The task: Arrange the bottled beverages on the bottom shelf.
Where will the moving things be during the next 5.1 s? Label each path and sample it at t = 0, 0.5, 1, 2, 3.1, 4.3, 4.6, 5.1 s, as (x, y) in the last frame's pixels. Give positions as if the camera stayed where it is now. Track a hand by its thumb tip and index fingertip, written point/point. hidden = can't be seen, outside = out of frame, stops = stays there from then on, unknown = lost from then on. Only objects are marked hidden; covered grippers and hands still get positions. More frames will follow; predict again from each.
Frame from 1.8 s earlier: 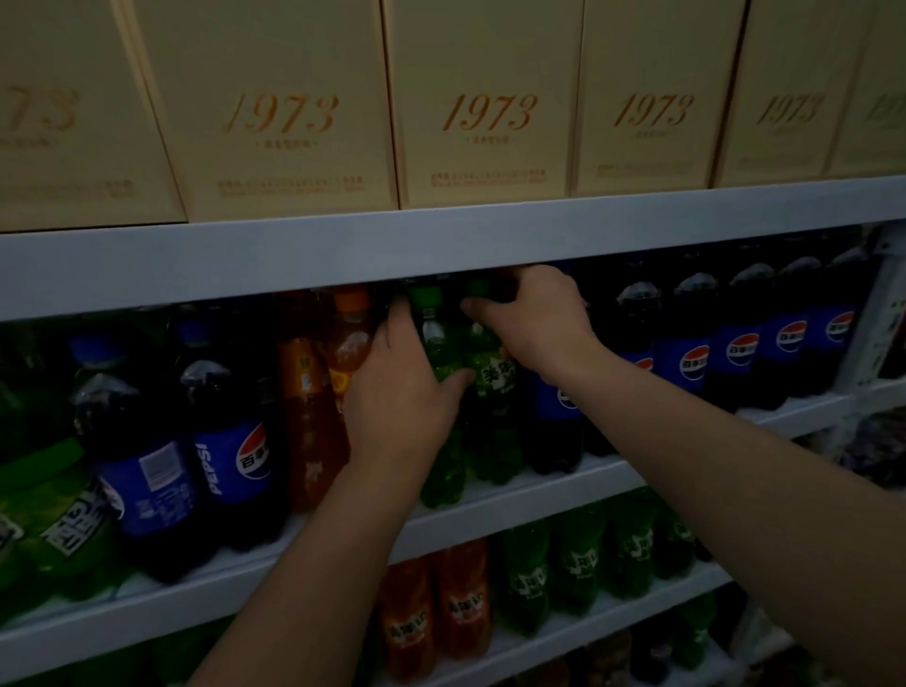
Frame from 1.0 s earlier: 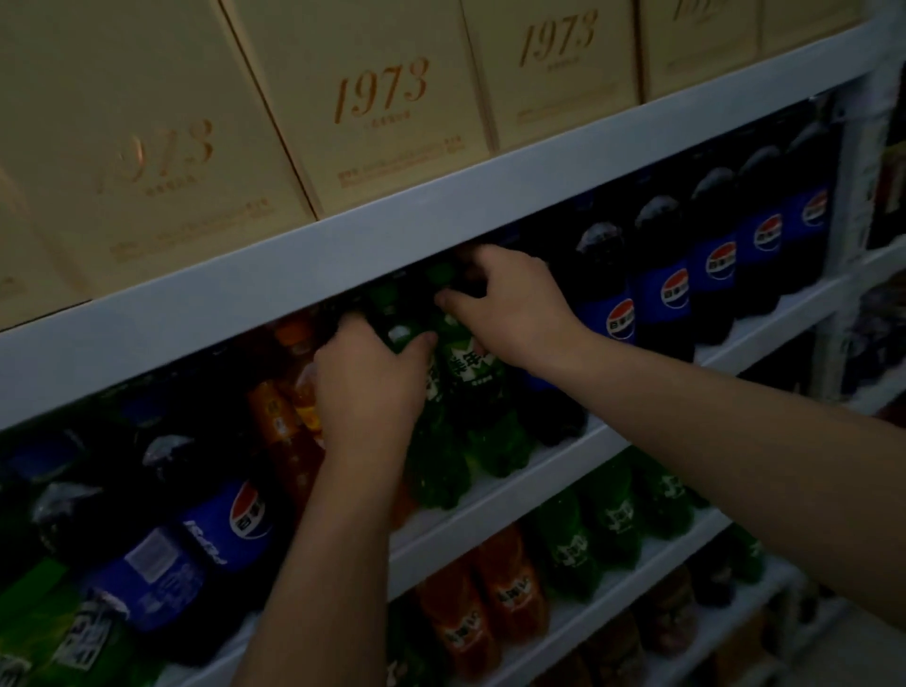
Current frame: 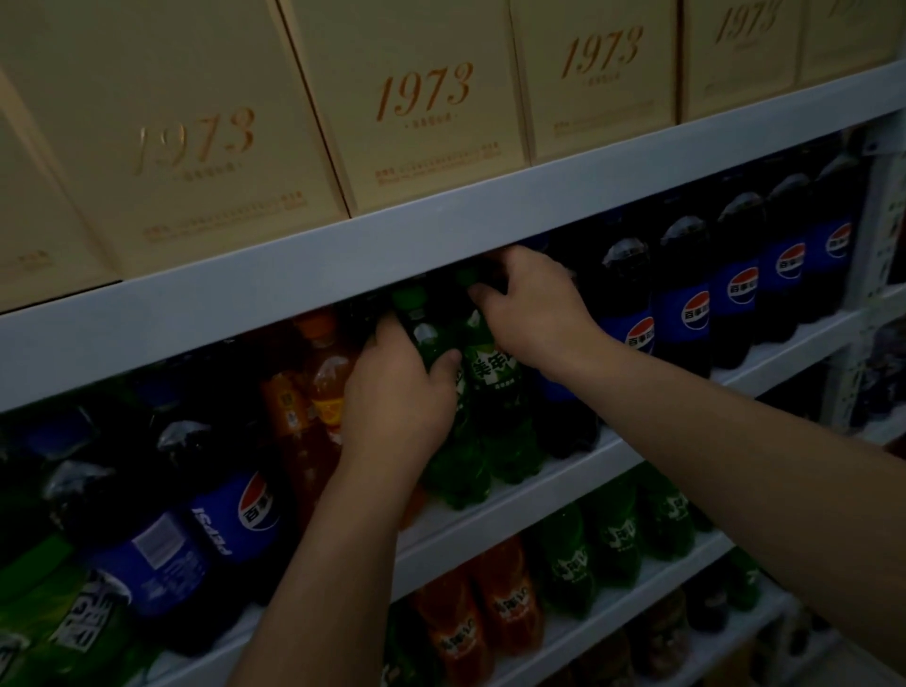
green Mirinda bottle with green cap: (440, 401) (420, 409) stops
orange Mirinda bottle: (340, 408) (340, 408) (350, 426) (361, 427) (370, 429) stops
orange Mirinda bottle: (300, 432) (300, 432) (314, 435) (337, 441) (309, 460) (266, 480) stops
Pepsi bottle with blue cap: (139, 541) (139, 541) (139, 541) (139, 541) (139, 541) (136, 543) (128, 546) (157, 535)
left hand: (451, 342)/(414, 319) (318, 474)/(308, 446) (285, 410)/(254, 348) (290, 321)/(288, 320) (286, 359)/(285, 371) (76, 489)/(62, 439) (108, 494)/(26, 444) (191, 638)/(124, 592)
right hand: (470, 280)/(470, 265) (381, 373)/(361, 357) (280, 355)/(320, 317) (325, 332)/(332, 325) (325, 329)/(337, 340) (151, 404)/(162, 388) (117, 405)/(156, 372) (118, 426)/(156, 378)

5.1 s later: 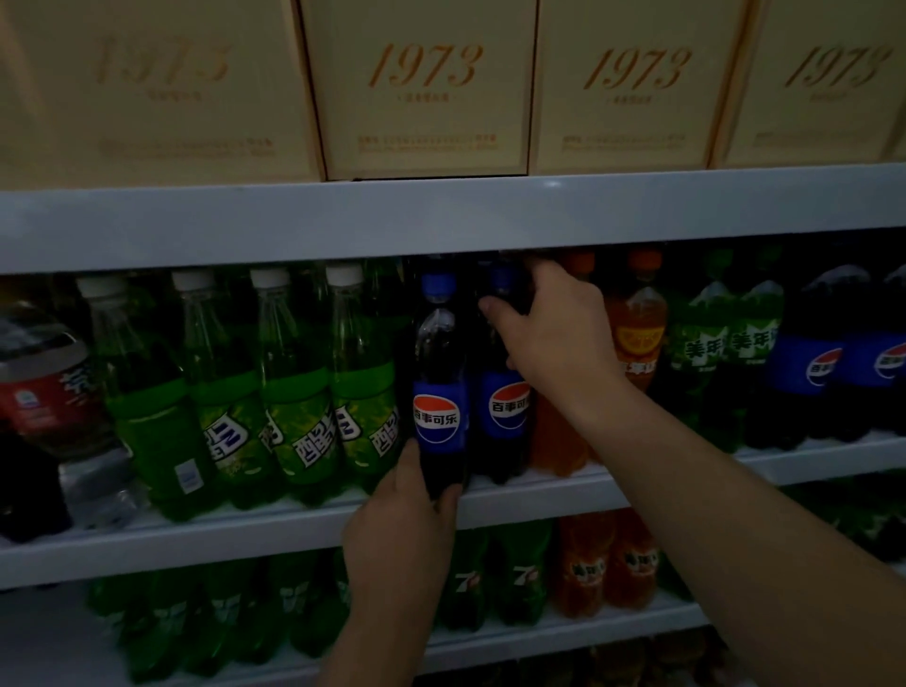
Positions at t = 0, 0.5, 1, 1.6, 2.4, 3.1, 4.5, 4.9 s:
green soda bottle with white cap: (362, 382) (362, 382) (362, 382) (368, 382) (375, 373) (374, 375) (396, 375) (396, 375)
left hand: (461, 474)/(412, 423) (473, 482)/(425, 452) (333, 476)/(310, 464) (314, 331)/(254, 307) (319, 322)/(289, 298) (290, 323)/(290, 317) (188, 471)/(95, 405) (217, 461)/(114, 409)
right hand: (482, 292)/(505, 265) (485, 293)/(509, 259) (374, 341)/(390, 291) (340, 317)/(345, 298) (347, 315)/(353, 287) (345, 278)/(344, 294) (216, 304)/(207, 281) (184, 300)/(194, 285)

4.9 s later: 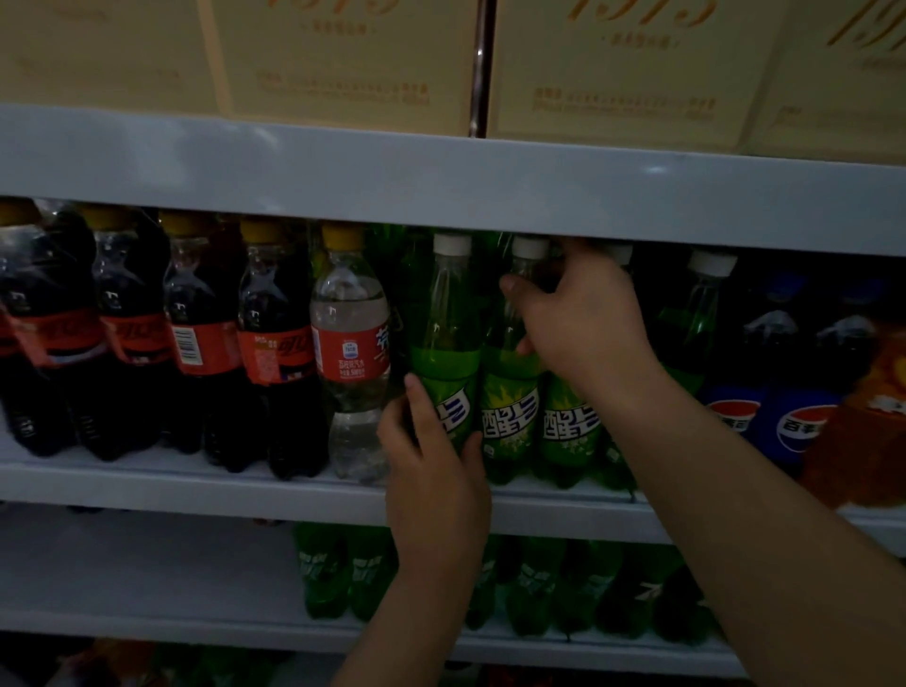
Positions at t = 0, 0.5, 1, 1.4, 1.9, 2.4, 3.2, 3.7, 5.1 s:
Coca-Cola bottle with yellow cap: (208, 344) (208, 344) (208, 344) (208, 344) (208, 344) (208, 344) (208, 344) (217, 342) (232, 343)
left hand: (481, 435)/(408, 370) (470, 458)/(409, 390) (462, 472)/(408, 400) (368, 453)/(346, 428) (351, 460)/(331, 442) (374, 474)/(337, 436) (251, 450)/(260, 436) (230, 436)/(190, 384) (225, 417)/(194, 366)
right hand: (505, 269)/(522, 255) (507, 256)/(520, 240) (506, 253)/(517, 231) (524, 293)/(538, 262) (332, 260)/(331, 253) (313, 273)/(336, 266) (352, 310)/(390, 275) (249, 433)/(310, 381) (268, 433)/(324, 396)

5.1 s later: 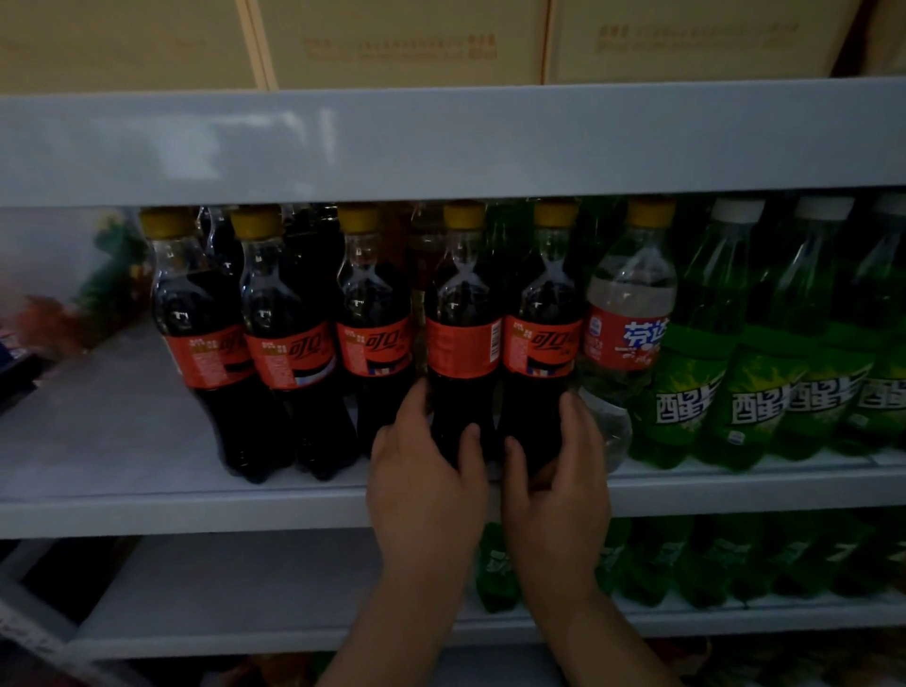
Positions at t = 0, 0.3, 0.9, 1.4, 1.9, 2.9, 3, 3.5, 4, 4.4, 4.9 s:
left hand: (469, 421)/(425, 371) (482, 421)/(429, 375) (481, 437)/(430, 382) (490, 438)/(415, 382) (476, 446)/(427, 399) (488, 451)/(432, 394) (486, 453)/(432, 396) (405, 430)/(382, 402) (419, 409)/(346, 381) (411, 416)/(363, 378) (414, 424)/(376, 375)
right hand: (516, 434)/(570, 390) (513, 433)/(559, 390) (506, 422)/(573, 371) (512, 420)/(568, 367) (515, 421)/(573, 375) (520, 432)/(559, 385) (518, 432)/(557, 384) (516, 443)/(550, 388) (516, 451)/(550, 400) (519, 455)/(550, 404) (514, 460)/(545, 404)

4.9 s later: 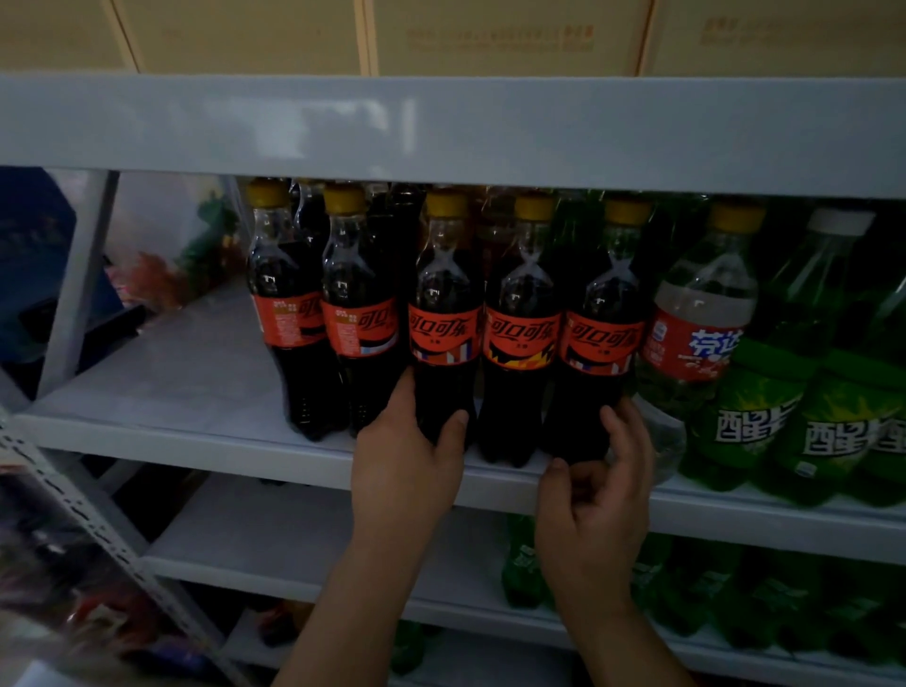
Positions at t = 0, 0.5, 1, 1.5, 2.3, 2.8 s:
Coca-Cola bottle with yellow cap: (361, 322) (365, 322) (377, 323) (374, 325) (381, 323) (381, 323)
left hand: (462, 406)/(432, 355) (406, 383)/(333, 358) (383, 386)/(337, 336) (392, 397)/(343, 347) (322, 373)/(286, 337) (321, 403)/(292, 358)
right hand: (557, 455)/(596, 404) (499, 472)/(522, 429) (496, 476)/(515, 429) (484, 479)/(495, 432) (477, 480)/(482, 438) (453, 478)/(453, 441)

